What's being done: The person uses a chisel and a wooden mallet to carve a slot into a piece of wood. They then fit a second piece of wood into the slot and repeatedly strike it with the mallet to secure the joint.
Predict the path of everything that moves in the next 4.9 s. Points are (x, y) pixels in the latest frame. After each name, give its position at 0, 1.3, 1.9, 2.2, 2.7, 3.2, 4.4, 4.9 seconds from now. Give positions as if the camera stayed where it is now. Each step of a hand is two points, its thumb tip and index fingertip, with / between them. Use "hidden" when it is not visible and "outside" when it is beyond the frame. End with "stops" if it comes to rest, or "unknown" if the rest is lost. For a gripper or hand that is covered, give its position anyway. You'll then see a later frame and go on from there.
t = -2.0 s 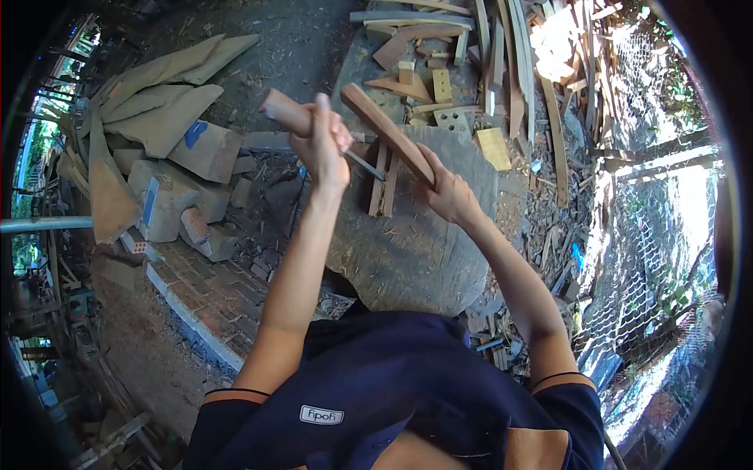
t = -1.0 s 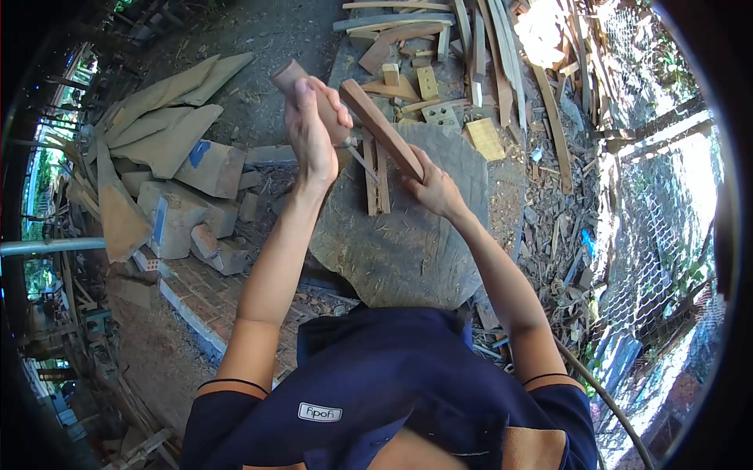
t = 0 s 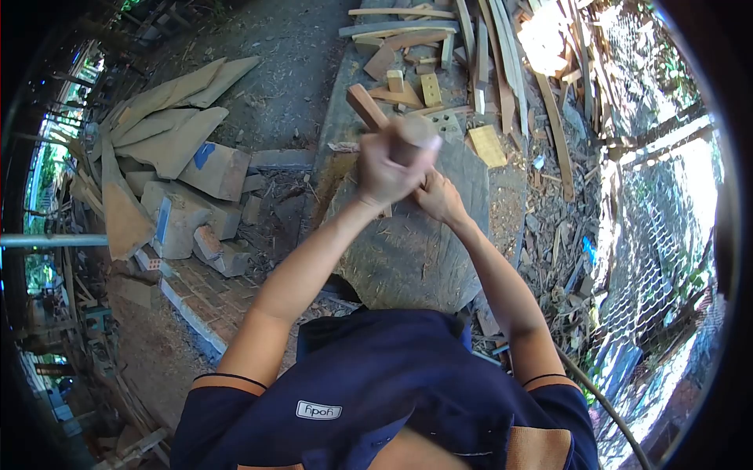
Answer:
wooden-handled chisel: (401, 153) (414, 159) (316, 160) (305, 175) (300, 175) (291, 212) (261, 251) (286, 222)
long wooden bar mallet: (382, 126) (503, 154) (359, 144) (344, 146) (335, 140) (391, 152) (407, 171) (407, 171)
slotted wooden block: (376, 182) (376, 182) (376, 182) (376, 182) (356, 195) (340, 190) (306, 201) (329, 219)
left hand: (440, 145)/(428, 138) (441, 151)/(427, 136) (335, 143)/(329, 146) (314, 150)/(309, 161) (317, 166)/(312, 171) (305, 202)/(297, 192) (269, 238)/(265, 235) (299, 212)/(296, 206)
right hand: (410, 183)/(416, 158) (495, 251)/(517, 203) (386, 182)/(374, 140) (370, 184)/(367, 145) (349, 198)/(365, 148) (409, 203)/(419, 169) (321, 208)/(324, 189) (357, 229)/(334, 232)

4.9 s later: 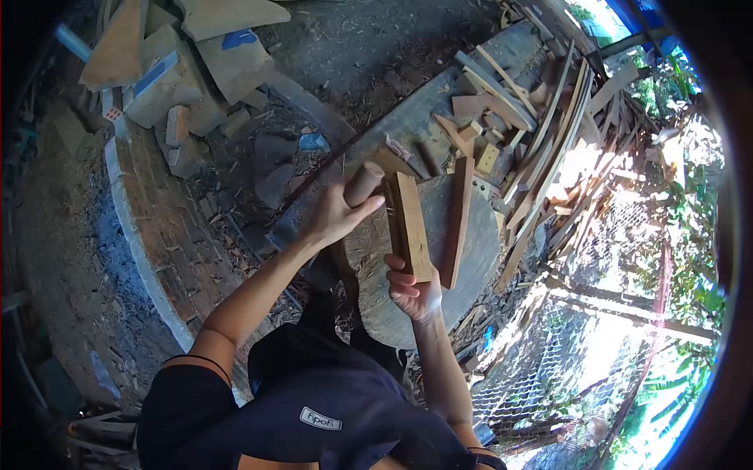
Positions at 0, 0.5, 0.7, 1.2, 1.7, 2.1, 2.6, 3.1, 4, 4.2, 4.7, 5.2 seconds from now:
wooden-handled chisel: (354, 195) (376, 190) (383, 194) (398, 220) (396, 227) (389, 240) (435, 229) (439, 213) (460, 203) (468, 206) (470, 220) (472, 225)
long wooden bar mallet: (458, 221) (458, 221) (458, 221) (458, 221) (458, 221) (458, 221) (458, 221) (458, 221) (458, 221) (458, 221) (458, 221) (471, 235)
slotted wooden block: (408, 228) (420, 239) (424, 239) (434, 247) (431, 253) (413, 250) (411, 264) (406, 253) (413, 262) stops
left hand: (381, 200)/(374, 187) (398, 194)/(392, 187) (407, 202)/(399, 202) (419, 226)/(410, 214) (409, 231)/(399, 218) (413, 245)/(403, 232) (469, 216)/(449, 225) (481, 188)/(460, 204) (491, 204)/(477, 180) (499, 207)/(481, 183) (504, 217)/(485, 200) (497, 224)/(484, 210)
right hand: (419, 249)/(402, 241) (422, 264)/(408, 251) (426, 262)/(413, 249) (438, 258)/(426, 257) (437, 271)/(431, 245) (427, 268)/(426, 250) (424, 279)/(429, 262) (426, 270)/(428, 259) (426, 268)/(427, 260) (426, 267)/(427, 259) (455, 263)/(479, 251) (476, 267)/(462, 263)

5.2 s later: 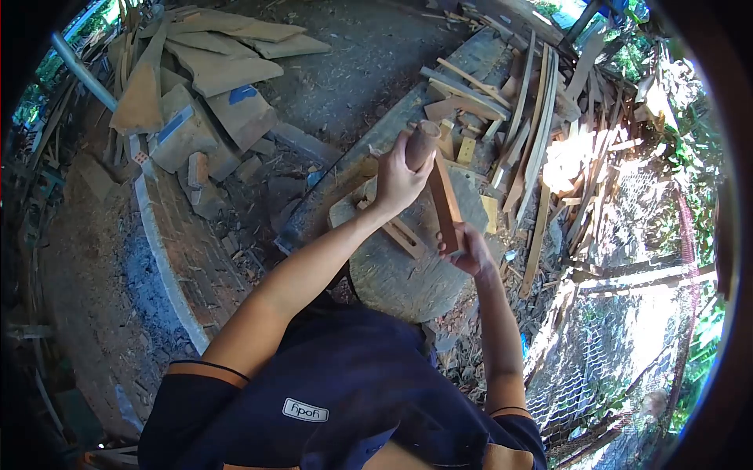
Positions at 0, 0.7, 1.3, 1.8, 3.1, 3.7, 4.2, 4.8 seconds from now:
wooden-handled chisel: (414, 159) (424, 175) (382, 151) (383, 144) (415, 153) (436, 172) (431, 169) (417, 154)
long wooden bar mallet: (444, 197) (463, 150) (447, 198) (457, 203) (457, 203) (565, 156) (550, 141) (465, 175)
left hand: (435, 152)/(420, 144) (445, 166)/(433, 155) (403, 138)/(389, 136) (405, 131)/(393, 126) (436, 146)/(423, 137) (457, 168)/(443, 160) (453, 164)/(441, 156) (438, 152)/(427, 140)
right hand: (456, 224)/(443, 226) (502, 220)/(510, 164) (441, 237)/(462, 210) (399, 249)/(407, 220) (420, 236)/(437, 211) (549, 182)/(545, 167) (539, 194)/(545, 168) (468, 215)/(477, 199)

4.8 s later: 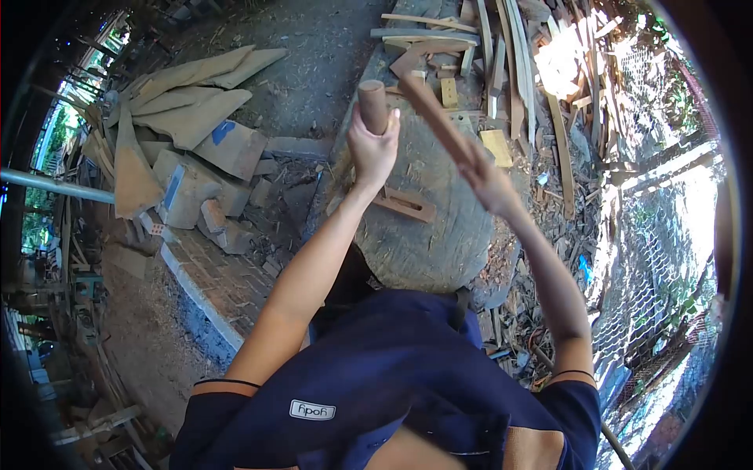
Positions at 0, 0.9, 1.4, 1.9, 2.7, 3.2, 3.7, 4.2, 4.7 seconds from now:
wooden-handled chisel: (376, 126) (377, 150) (345, 112) (368, 115) (393, 129) (390, 133) (401, 135) (400, 127) (382, 105)
long wooden bar mallet: (440, 123) (435, 162) (435, 162) (435, 162) (428, 154) (497, 63) (464, 58) (430, 158) (442, 165)
slotted wooden block: (397, 202) (395, 188) (390, 187) (393, 187) (399, 195) (399, 195) (399, 195) (399, 195) (386, 186)
left hand: (396, 114)/(380, 107) (400, 135)/(390, 132) (359, 78)/(347, 90) (391, 93)/(380, 104) (416, 113)/(401, 113) (412, 116)/(397, 118) (421, 125)/(406, 122) (422, 120)/(413, 113) (402, 87)/(395, 89)
right hand: (461, 164)/(466, 143) (400, 208)/(410, 186) (402, 208)/(411, 187) (401, 208)/(412, 186) (443, 184)/(454, 170) (513, 87)/(495, 58) (478, 146)/(479, 77) (443, 190)/(450, 164) (399, 207)/(407, 183)

